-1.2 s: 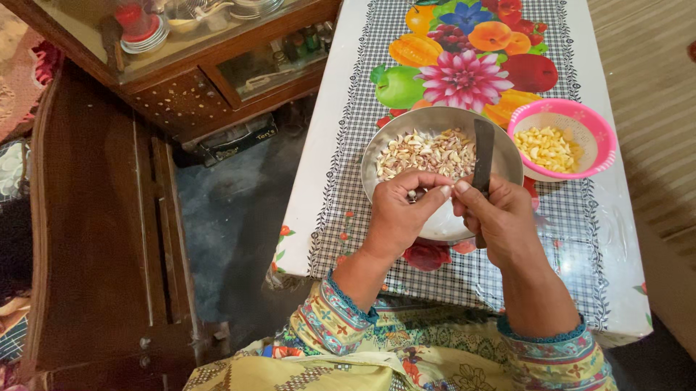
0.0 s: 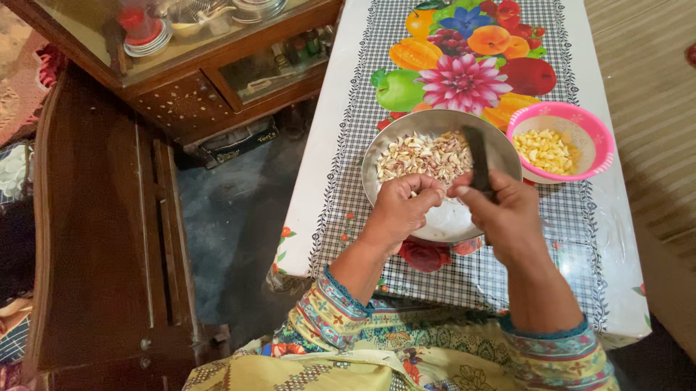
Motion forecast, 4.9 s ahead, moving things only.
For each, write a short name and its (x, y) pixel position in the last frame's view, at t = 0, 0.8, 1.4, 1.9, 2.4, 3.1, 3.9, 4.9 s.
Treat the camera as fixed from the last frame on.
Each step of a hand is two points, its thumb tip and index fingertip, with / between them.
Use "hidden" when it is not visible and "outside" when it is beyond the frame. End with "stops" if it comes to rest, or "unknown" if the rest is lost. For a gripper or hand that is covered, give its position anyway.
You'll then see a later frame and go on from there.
dark-bladed kitchen knife: (481, 179) (459, 198) (519, 186) (501, 190) (498, 187) (491, 189) (489, 191) (498, 189)
small garlic clove: (447, 194) (460, 189) (471, 185) (462, 190) (459, 189) (455, 194) (453, 197) (450, 187)
left hand: (438, 194)/(442, 194) (412, 157)/(450, 164) (461, 184)/(470, 173) (458, 192)/(460, 183) (453, 194)/(458, 182) (451, 197)/(453, 189) (449, 202)/(450, 192) (441, 189)/(445, 178)
right hand: (462, 192)/(461, 183) (437, 202)/(443, 176) (483, 190)/(475, 182) (469, 193)/(466, 188) (465, 194)/(464, 189) (466, 195)/(461, 190) (463, 196)/(458, 196) (464, 193)/(463, 180)

